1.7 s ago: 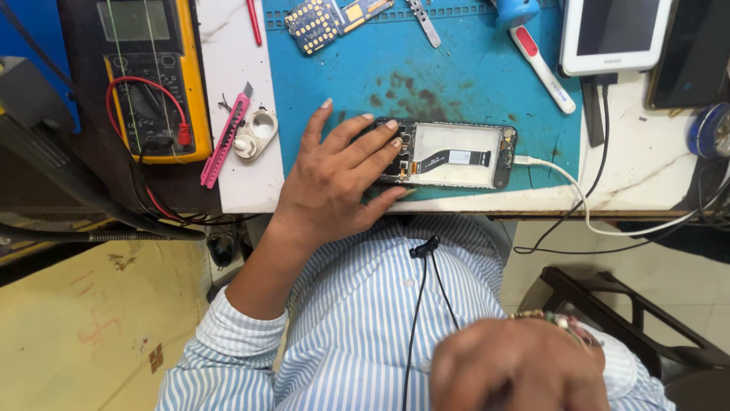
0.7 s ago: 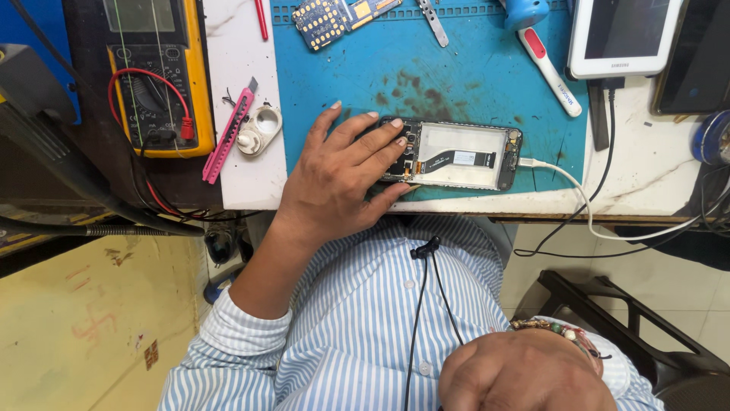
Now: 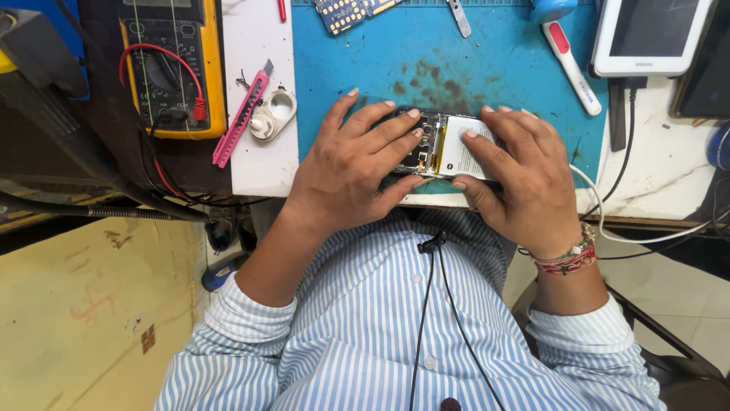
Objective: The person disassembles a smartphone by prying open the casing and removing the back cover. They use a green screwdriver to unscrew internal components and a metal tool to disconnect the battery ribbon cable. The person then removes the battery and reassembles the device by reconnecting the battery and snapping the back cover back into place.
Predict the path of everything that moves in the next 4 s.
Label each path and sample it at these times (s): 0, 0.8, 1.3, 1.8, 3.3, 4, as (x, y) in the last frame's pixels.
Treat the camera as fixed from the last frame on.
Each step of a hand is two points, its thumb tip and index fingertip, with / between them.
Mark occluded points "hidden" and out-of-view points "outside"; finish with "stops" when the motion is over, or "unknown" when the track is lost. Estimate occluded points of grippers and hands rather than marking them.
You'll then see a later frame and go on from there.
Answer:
black smartphone with open back: (443, 145) (443, 145) (443, 145) (443, 145) (451, 135) (451, 132)
white phone battery: (470, 148) (453, 154) (458, 153) (459, 155) (484, 142) (484, 137)
left hand: (416, 179)/(416, 133) (416, 180)/(417, 130) (418, 179)/(420, 130) (418, 180)/(419, 130) (411, 142)/(428, 133) (403, 142)/(426, 133)
right hand: (453, 180)/(467, 134) (441, 125)/(458, 119) (443, 125)/(459, 111) (435, 115)/(461, 103) (481, 162)/(483, 143) (488, 155)/(499, 137)

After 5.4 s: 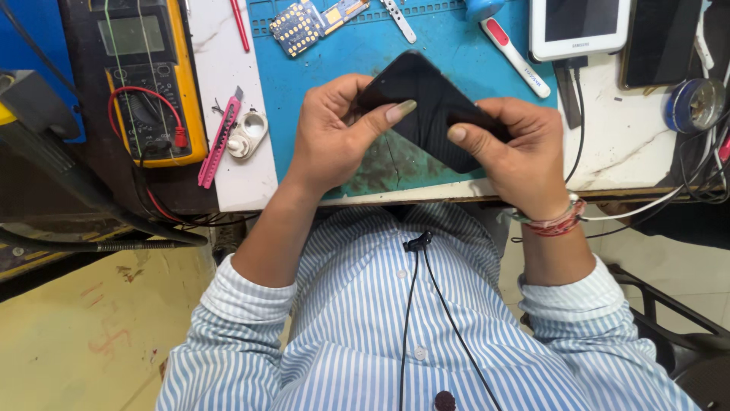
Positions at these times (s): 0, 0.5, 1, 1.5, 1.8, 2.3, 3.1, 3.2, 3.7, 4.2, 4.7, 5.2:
black smartphone with open back: (431, 111) (435, 112) (428, 133) (425, 135) (424, 139) (425, 145) (455, 212) (456, 211) (449, 212) (448, 189) (437, 209) (429, 222)
white phone battery: hidden hidden hidden hidden hidden hidden (467, 203) (468, 202) (460, 204) (460, 182) (451, 199) (459, 220)
white charging cable: (622, 215) (617, 216) (607, 216) (606, 215) (609, 217) (610, 216) (630, 205) (628, 205) (621, 206) (622, 205) (619, 207) (614, 204)
left hand: (400, 113)/(398, 104) (397, 112)/(393, 99) (401, 120)/(401, 107) (409, 119)/(410, 109) (409, 121)/(411, 112) (407, 128)/(408, 116) (407, 223)/(420, 212) (412, 224)/(422, 214) (419, 234)/(426, 225) (408, 211)/(420, 202) (427, 220)/(423, 176) (442, 240)/(440, 221)
right hand: (454, 133)/(458, 120) (456, 140)/(457, 124) (449, 157)/(449, 145) (444, 159)/(447, 148) (444, 161)/(445, 150) (445, 166)/(447, 156) (481, 216)/(480, 205) (480, 217)/(479, 205) (471, 215)/(472, 209) (475, 191)/(469, 180) (470, 219)/(471, 200) (462, 222)/(465, 207)

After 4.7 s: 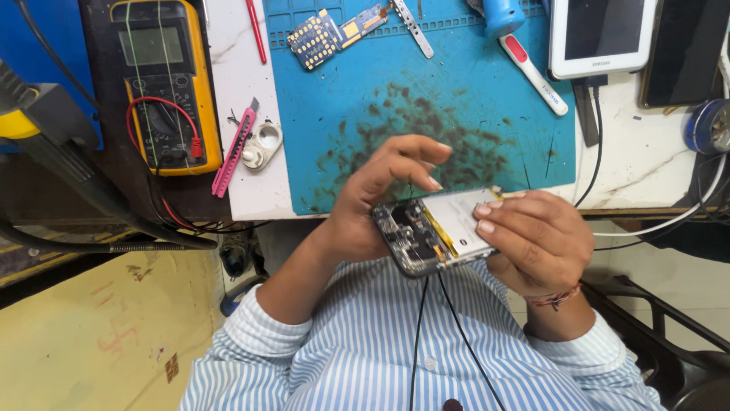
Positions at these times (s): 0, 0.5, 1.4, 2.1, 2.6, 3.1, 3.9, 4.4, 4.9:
black smartphone with open back: (447, 229) (440, 242) (444, 190) (443, 190) (445, 190) (442, 195) (440, 198) (442, 200) (394, 148)
white phone battery: (462, 220) (469, 241) hidden hidden hidden hidden hidden hidden hidden
white charging cable: (633, 234) (631, 230) (684, 231) (677, 227) (669, 225) (665, 227) (660, 228) (664, 229) (659, 223)
left hand: (438, 241)/(435, 198) (452, 262)/(450, 244) (443, 181)/(447, 161) (441, 177)/(446, 161) (444, 176)/(447, 160) (441, 180)/(444, 165) (443, 184)/(446, 164) (448, 186)/(449, 173) (392, 130)/(390, 114)
right hand: (480, 240)/(482, 222) (472, 243)/(476, 227) (485, 193)/(475, 194) (478, 195)/(471, 195) (479, 196)/(471, 195) (478, 200)/(470, 199) (477, 203)/(471, 203) (480, 204)/(475, 205) (471, 193)/(457, 179)

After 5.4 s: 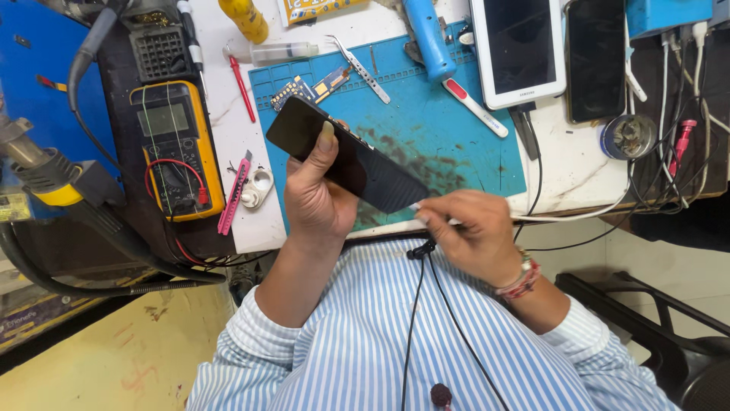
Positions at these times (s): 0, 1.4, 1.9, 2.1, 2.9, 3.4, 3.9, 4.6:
black smartphone with open back: (347, 156) (349, 129) (351, 143) (359, 158) (373, 173) stops
white charging cable: (559, 218) (565, 200) (560, 208) (555, 215) stops
left hand: (323, 132)/(322, 122) (311, 102)/(321, 91) (324, 121)/(327, 114) (344, 141)/(345, 131) (363, 157)/(363, 145) (366, 157)/(366, 144) (368, 158)/(368, 145) (372, 158)/(366, 144)
right hand: (421, 210)/(422, 202) (427, 183)/(423, 174) (413, 195)/(419, 177) (419, 199)/(424, 170) (434, 160)/(444, 153) stops

